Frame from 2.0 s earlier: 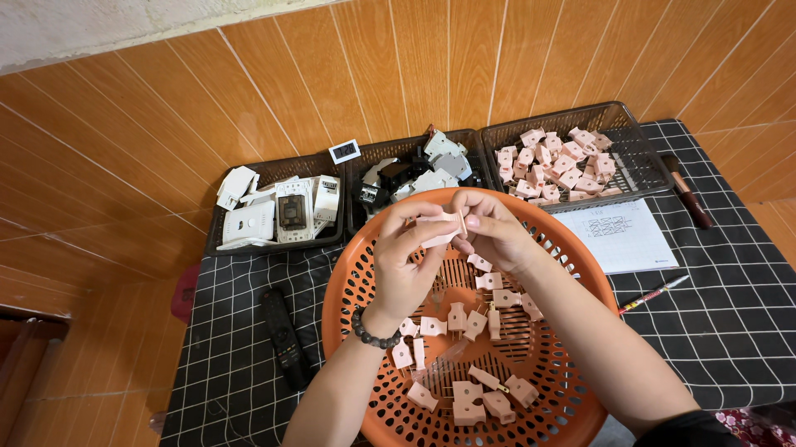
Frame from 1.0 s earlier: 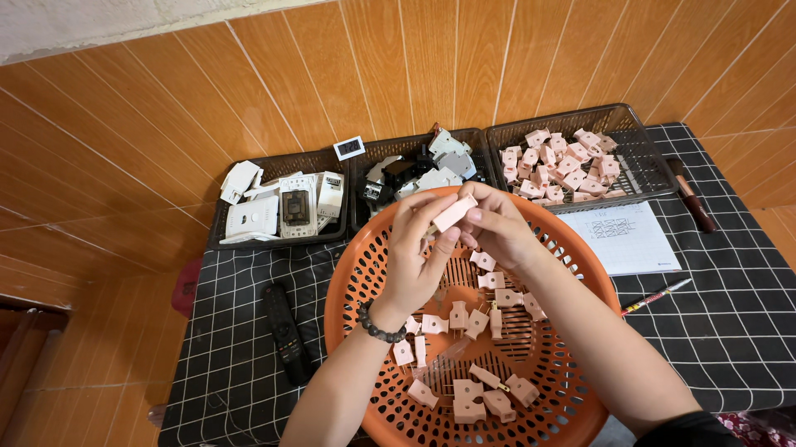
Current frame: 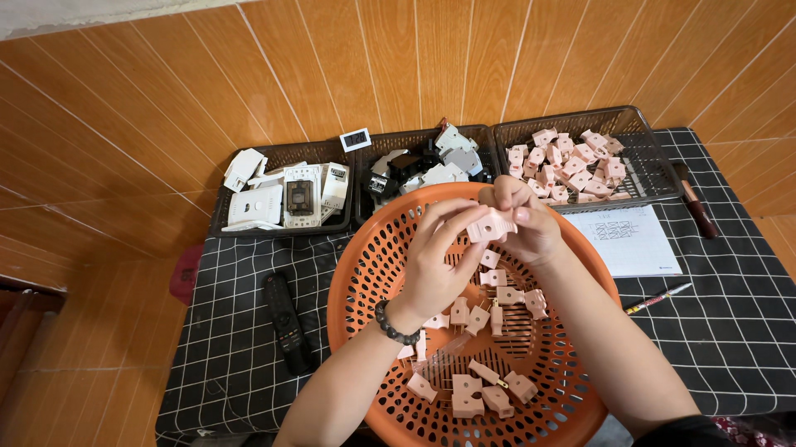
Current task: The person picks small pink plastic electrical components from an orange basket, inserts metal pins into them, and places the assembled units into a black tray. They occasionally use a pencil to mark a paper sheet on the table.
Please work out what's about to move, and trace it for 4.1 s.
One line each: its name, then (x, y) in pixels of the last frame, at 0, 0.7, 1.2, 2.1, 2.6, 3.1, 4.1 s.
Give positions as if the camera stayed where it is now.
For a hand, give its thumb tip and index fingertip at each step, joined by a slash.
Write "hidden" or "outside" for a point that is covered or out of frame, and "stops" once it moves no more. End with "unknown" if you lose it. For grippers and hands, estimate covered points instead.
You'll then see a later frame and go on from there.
pink plastic plug: (490, 226) (487, 233) (478, 224) (468, 217) (476, 219) (580, 169) hidden
colorful patterned pencil: (657, 298) (657, 298) (657, 298) (657, 298) (657, 298) (657, 298) (722, 297)
left hand: (480, 235)/(482, 205) (484, 244)/(472, 215) (464, 229)/(469, 232) (469, 235)/(440, 191) (465, 225)/(470, 224) (431, 232)/(415, 188) (418, 252)/(408, 201)
right hand: (512, 215)/(505, 209) (509, 210)/(501, 218) (501, 225)/(476, 204) (483, 213)/(457, 224) (491, 209)/(473, 198) (586, 150)/(579, 157) (692, 277)/(705, 276)

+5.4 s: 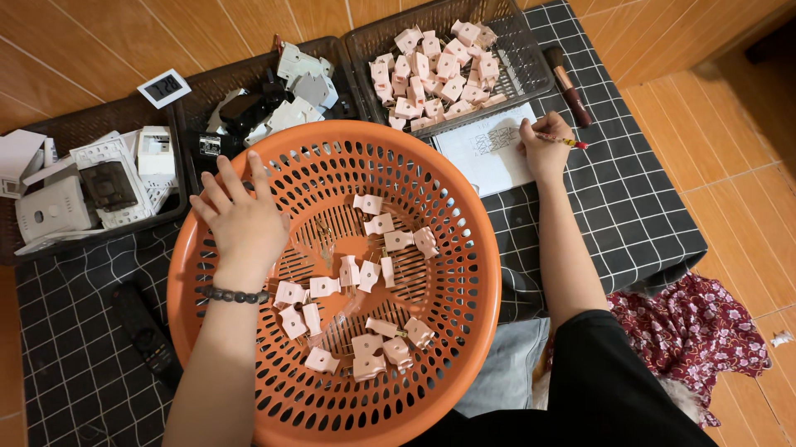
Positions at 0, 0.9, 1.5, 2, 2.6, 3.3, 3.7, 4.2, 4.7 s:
pink plastic plug: (350, 271) (350, 271) (350, 271) (359, 270) (318, 246) (300, 261) (294, 261) (302, 248) (283, 242)
colorful patterned pencil: (560, 140) (592, 172) (511, 215) stops
left hand: (285, 219)/(251, 158) (286, 221)/(253, 159) (258, 209)/(253, 162) (266, 204)/(256, 156) (327, 261)/(298, 220) (288, 271)/(262, 238) (286, 279)/(256, 242) (295, 267)/(265, 228) (277, 254)/(255, 232)
right hand: (521, 118)/(526, 128) (562, 129)/(554, 135) (411, 173)/(409, 152) (359, 273)/(357, 256) (345, 224)/(343, 202) (368, 249)/(355, 221) (350, 229)/(335, 230) (360, 231)/(342, 220) (333, 205)/(320, 198)

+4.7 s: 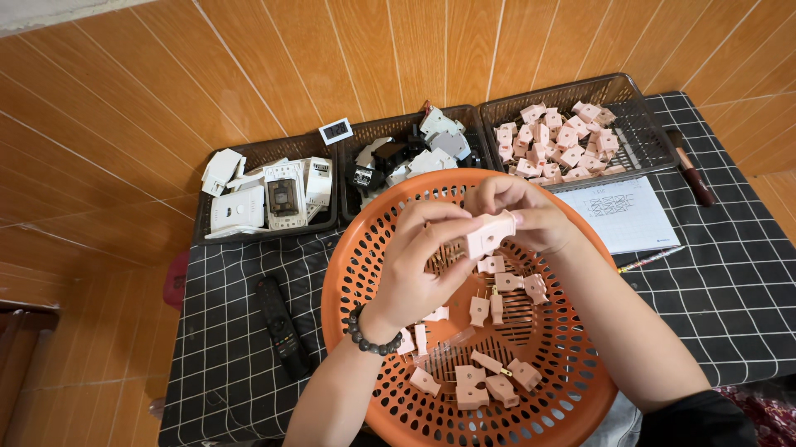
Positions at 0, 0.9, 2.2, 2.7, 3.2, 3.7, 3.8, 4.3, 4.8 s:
pink plastic plug: (490, 233) (487, 232) (474, 240) (475, 236) (468, 230) (473, 227) (472, 225) (460, 223) (473, 220)
left hand: (476, 244)/(479, 220) (475, 238)/(476, 211) (482, 252)/(474, 213) (477, 249)/(476, 211) (472, 238)/(470, 203) (476, 237)/(473, 201) (475, 235)/(472, 201) (465, 230)/(462, 199) (469, 232)/(474, 194)
right hand: (512, 218)/(488, 215) (519, 242)/(483, 213) (483, 226)/(462, 238) (485, 230)/(461, 231) (499, 217)/(461, 219) (513, 240)/(476, 227) (513, 237)/(483, 229) (491, 207)/(470, 213) (484, 225)/(483, 222)

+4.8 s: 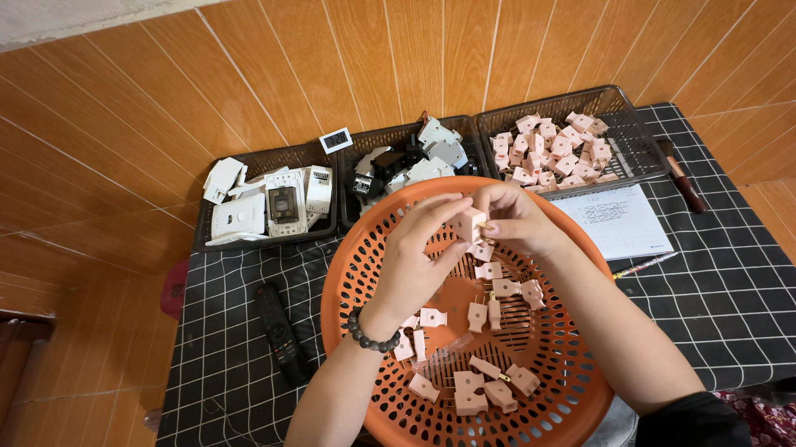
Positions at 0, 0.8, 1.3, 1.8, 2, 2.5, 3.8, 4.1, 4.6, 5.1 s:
pink plastic plug: (470, 225) (465, 228) (467, 229) (470, 235) (466, 233) (472, 228) (454, 224) (455, 222) stops
left hand: (466, 237)/(470, 199) (477, 249)/(458, 209) (470, 239)/(463, 209) (480, 251)/(465, 214) (479, 253)/(456, 215) (479, 243)/(469, 206) (461, 231)/(454, 205) (462, 231)/(460, 203) (466, 231)/(456, 196) (472, 241)/(457, 199)
right hand: (480, 230)/(480, 228) (486, 223)/(467, 227) (489, 229)/(465, 226) (488, 230)/(464, 225) (487, 236)/(466, 234) (486, 239)/(475, 226) (494, 215)/(470, 199) (487, 221)/(466, 202) (488, 228)/(477, 206) (485, 230)/(477, 206)

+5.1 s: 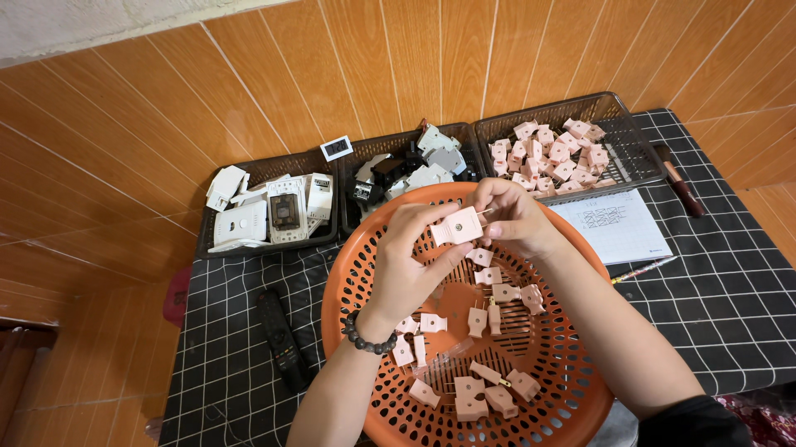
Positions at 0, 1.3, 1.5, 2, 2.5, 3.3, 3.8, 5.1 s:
right hand: (482, 234)/(474, 211) (468, 228)/(448, 221) (481, 224)/(456, 216) (489, 225)/(473, 214) (473, 220)/(462, 218) (487, 221)/(473, 205) (488, 224)/(475, 205) (480, 233)/(475, 212)

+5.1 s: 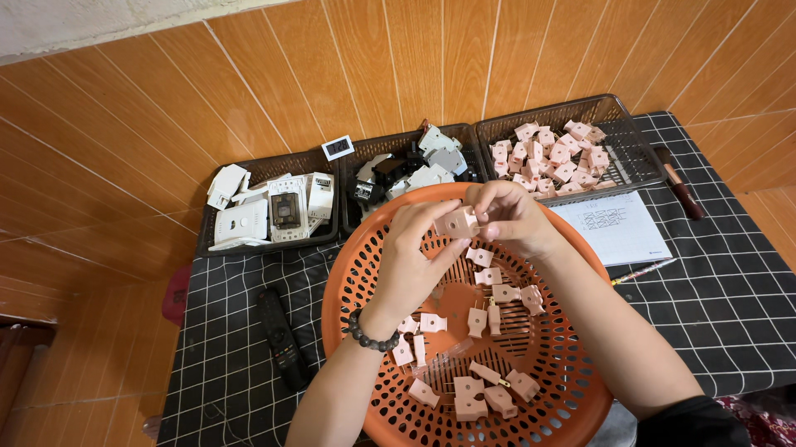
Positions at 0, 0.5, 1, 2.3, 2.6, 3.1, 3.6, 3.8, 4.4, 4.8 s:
pink plastic plug: (456, 222) (449, 222) (455, 222) (441, 219) (447, 219) (441, 221) (448, 218) (444, 216) stops
left hand: (465, 237)/(456, 201) (463, 234)/(448, 196) (468, 237)/(456, 200) (459, 232)/(434, 198) (461, 235)/(444, 197) (456, 229)/(440, 195) (457, 232)/(445, 195) (454, 228)/(440, 192) (461, 232)/(433, 205) (450, 228)/(432, 206)
right hand: (481, 232)/(476, 211) (480, 220)/(472, 203) (480, 228)/(477, 207) (473, 217)/(461, 199) (476, 225)/(469, 201) (467, 217)/(458, 195) (475, 228)/(467, 201) (474, 222)/(465, 197) (450, 239)/(445, 235) (457, 229)/(455, 229)

